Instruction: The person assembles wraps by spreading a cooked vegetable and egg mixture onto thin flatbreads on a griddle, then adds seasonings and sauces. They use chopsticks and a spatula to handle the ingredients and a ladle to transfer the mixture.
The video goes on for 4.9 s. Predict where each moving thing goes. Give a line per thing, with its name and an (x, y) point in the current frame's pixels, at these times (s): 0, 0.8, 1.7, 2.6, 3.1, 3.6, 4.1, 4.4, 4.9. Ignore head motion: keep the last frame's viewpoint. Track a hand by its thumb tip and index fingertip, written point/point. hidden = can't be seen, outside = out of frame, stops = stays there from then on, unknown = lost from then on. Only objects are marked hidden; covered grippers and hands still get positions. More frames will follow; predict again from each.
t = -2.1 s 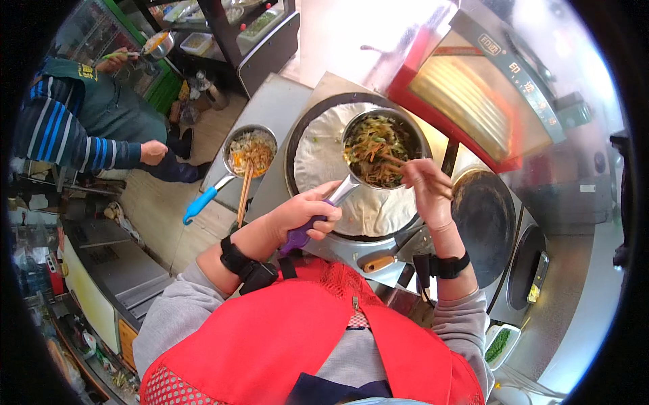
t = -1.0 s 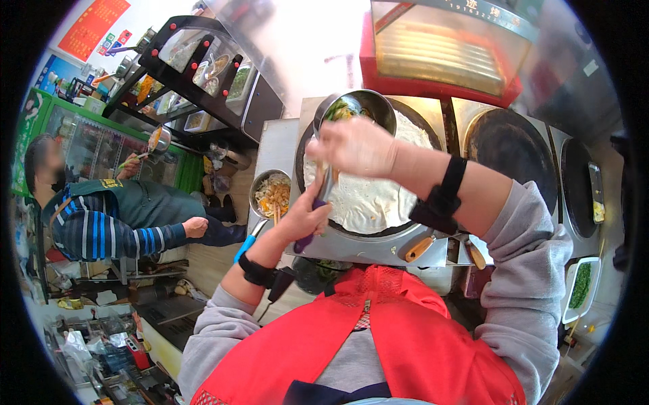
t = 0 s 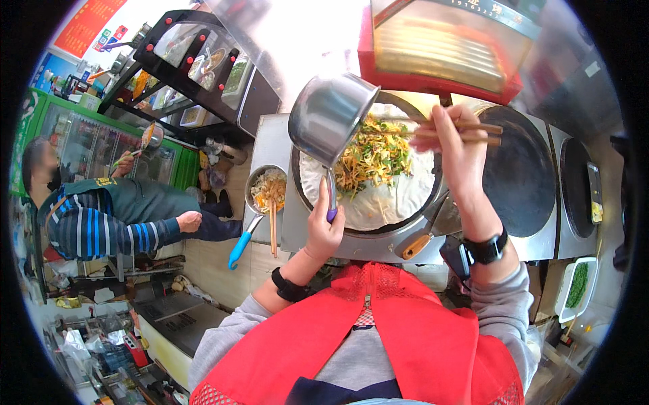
steel saucepan with purple handle: (331, 117) (344, 113) (347, 100) (264, 120) (277, 122) stops
pair of wooden chopsticks: (446, 129) (429, 137) (450, 148) (412, 156) (384, 159) (394, 174) (397, 180) (400, 133) (440, 170)
shredded vegetable and egg mixture: (371, 157) (377, 160) (373, 156) (359, 150) (353, 147) (351, 148) (356, 154) (356, 152) (358, 145)
left hand: (340, 210)/(324, 180) (340, 211)/(325, 170) (338, 199)/(324, 164) (260, 157)/(261, 154) (270, 155)/(273, 154) (274, 157)/(255, 137) (317, 195)/(291, 163) (310, 187)/(286, 153) (299, 167)/(276, 140)
right hand: (435, 109)/(432, 118) (420, 125)/(420, 129) (447, 133)/(450, 141) (428, 146)/(424, 151) (392, 157)/(391, 158) (417, 174)/(414, 178) (409, 169)/(409, 175) (414, 124)/(413, 129) (461, 168)/(456, 170)

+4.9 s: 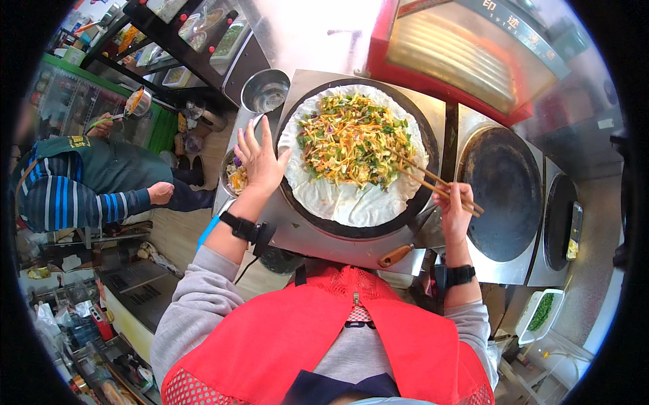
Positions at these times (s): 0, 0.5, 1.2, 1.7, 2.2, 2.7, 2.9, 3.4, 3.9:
pair of wooden chopsticks: (434, 182) (416, 173) (378, 138) (375, 162) (406, 191) (423, 201) (407, 196) (424, 135) (444, 183)
left hand: (284, 152)/(263, 119) (281, 257)/(273, 265) (273, 276)/(270, 272) (271, 274)/(268, 270) (271, 271)/(269, 268) (274, 274)/(270, 270) (272, 275)/(268, 272) (275, 268)/(270, 263) (274, 267)/(271, 263)
right hand: (456, 185)/(451, 186) (436, 169)/(431, 173) (392, 133)/(390, 138) (396, 161)/(393, 164) (416, 177)/(413, 183) (440, 189)/(436, 193) (431, 192)/(427, 196) (446, 133)/(440, 136) (467, 189)/(462, 190)

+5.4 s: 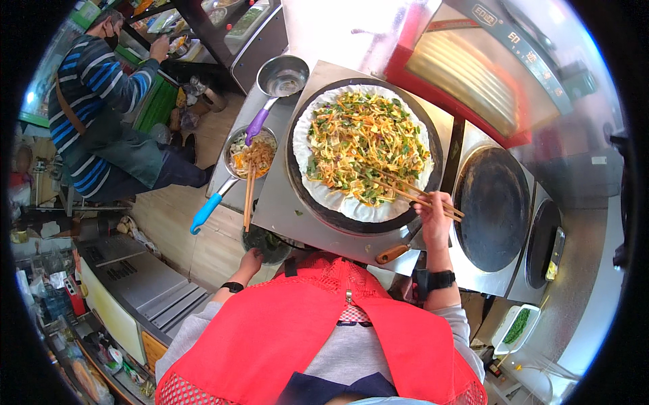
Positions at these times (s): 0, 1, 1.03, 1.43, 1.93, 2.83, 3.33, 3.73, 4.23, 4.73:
pair of wooden chopsticks: (416, 194) (441, 164) (419, 143) hidden hidden hidden hidden hidden (283, 97) (283, 97)
thin round flatbread: hidden hidden hidden hidden (446, 394) (451, 404) outside (429, 164) (369, 153) (372, 151)
left hand: (263, 256)/(258, 251) (262, 259)/(259, 255) (262, 260)/(258, 256) (250, 270)/(248, 268) (263, 237)/(263, 235) (402, 308)/(407, 301) (435, 325)/(436, 307) (327, 156)/(305, 124) (371, 162)/(365, 126) (351, 121)/(324, 83)
right hand: (435, 192)/(431, 193) (467, 166)/(460, 167) (449, 149)/(444, 151) (292, 76)/(299, 83) (465, 308)/(467, 303) outside (497, 379)/(498, 378) (493, 214)/(491, 217) (425, 199)/(435, 197) (412, 216)/(418, 200)

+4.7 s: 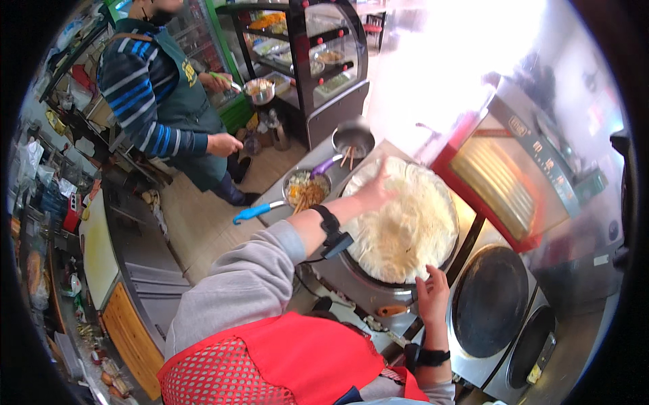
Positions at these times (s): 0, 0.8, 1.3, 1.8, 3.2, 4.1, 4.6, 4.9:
left hand: (395, 191)/(385, 155) (520, 196)/(548, 166) (433, 295)/(440, 280) (456, 315)/(464, 298) (404, 387)/(419, 377) (404, 340)/(417, 327) (422, 345)/(431, 328) (413, 350)/(420, 331)
right hand: (419, 281)/(428, 268) (449, 318)/(457, 310) (511, 381)/(509, 380) (527, 376)/(526, 377) unknown

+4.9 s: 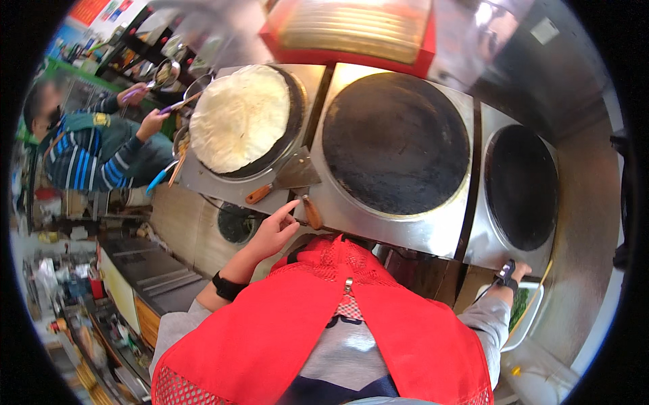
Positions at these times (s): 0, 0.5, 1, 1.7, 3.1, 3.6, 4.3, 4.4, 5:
piece of yellow fried egg: outside outside outside outside (413, 349) (377, 154) (375, 147) (372, 148) (374, 143)
wide metal spatula with orange wooden handle: (284, 178) (288, 174) (281, 187) outside (386, 333) (355, 170) (360, 200) stops
metal spatula with brown wooden handle: (309, 208) (309, 208) (311, 224) outside (412, 372) (398, 166) (389, 123) (376, 127) (375, 134)
left hand: (296, 226)/(298, 203) (263, 205)/(261, 184) (263, 197)/(264, 183) outside (362, 338)/(373, 336) (345, 182)/(349, 185) (345, 209)/(348, 213) (344, 208)/(344, 215) (339, 210)/(344, 215)
right hand: (508, 270)/(511, 272) (415, 212)/(420, 197) (303, 236)/(315, 224) outside (390, 369)/(405, 370) (411, 192)/(421, 187) (422, 131)/(425, 131) (421, 137)/(423, 135) (415, 140)/(419, 143)

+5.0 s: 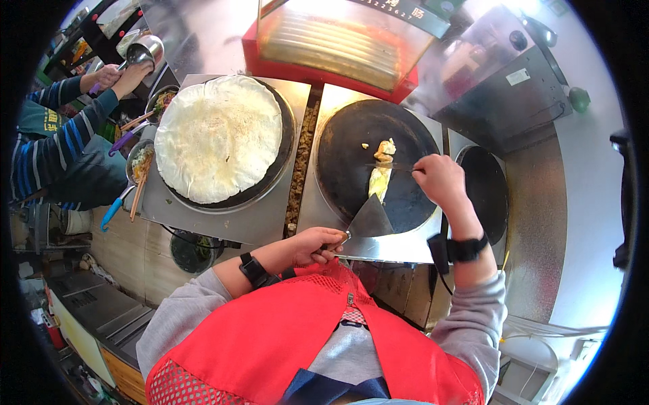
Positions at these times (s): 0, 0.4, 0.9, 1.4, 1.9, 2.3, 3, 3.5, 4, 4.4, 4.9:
wide metal spatula with orange wooden handle: (360, 226) (360, 226) (355, 227) (353, 232) (353, 236) (352, 235) (372, 150) (363, 157) (350, 169) (348, 164) (352, 170)
metal spatula with brown wooden handle: (393, 167) (388, 175) (383, 182) (381, 185) (384, 192) (386, 200) (404, 186) (399, 158) (386, 163) (400, 166) (401, 176)
left hand: (341, 236)/(345, 240) (337, 239)/(344, 240) (331, 240)/(338, 242) (327, 243)/(336, 246) (326, 246)/(335, 249) (326, 245)/(331, 248) (357, 166)/(360, 150) (341, 187)/(342, 169) (329, 200)/(330, 179) (329, 199)/(330, 176) (329, 204)/(332, 182)
right hand: (418, 171)/(419, 173) (410, 181)/(411, 181) (409, 187)/(413, 192) (406, 198)/(407, 198) (407, 204)/(409, 206) (406, 216)/(406, 216) (423, 221)/(421, 208) (424, 150)/(419, 150) (409, 154)/(406, 155) (424, 157)/(419, 157) (430, 176)/(426, 175)

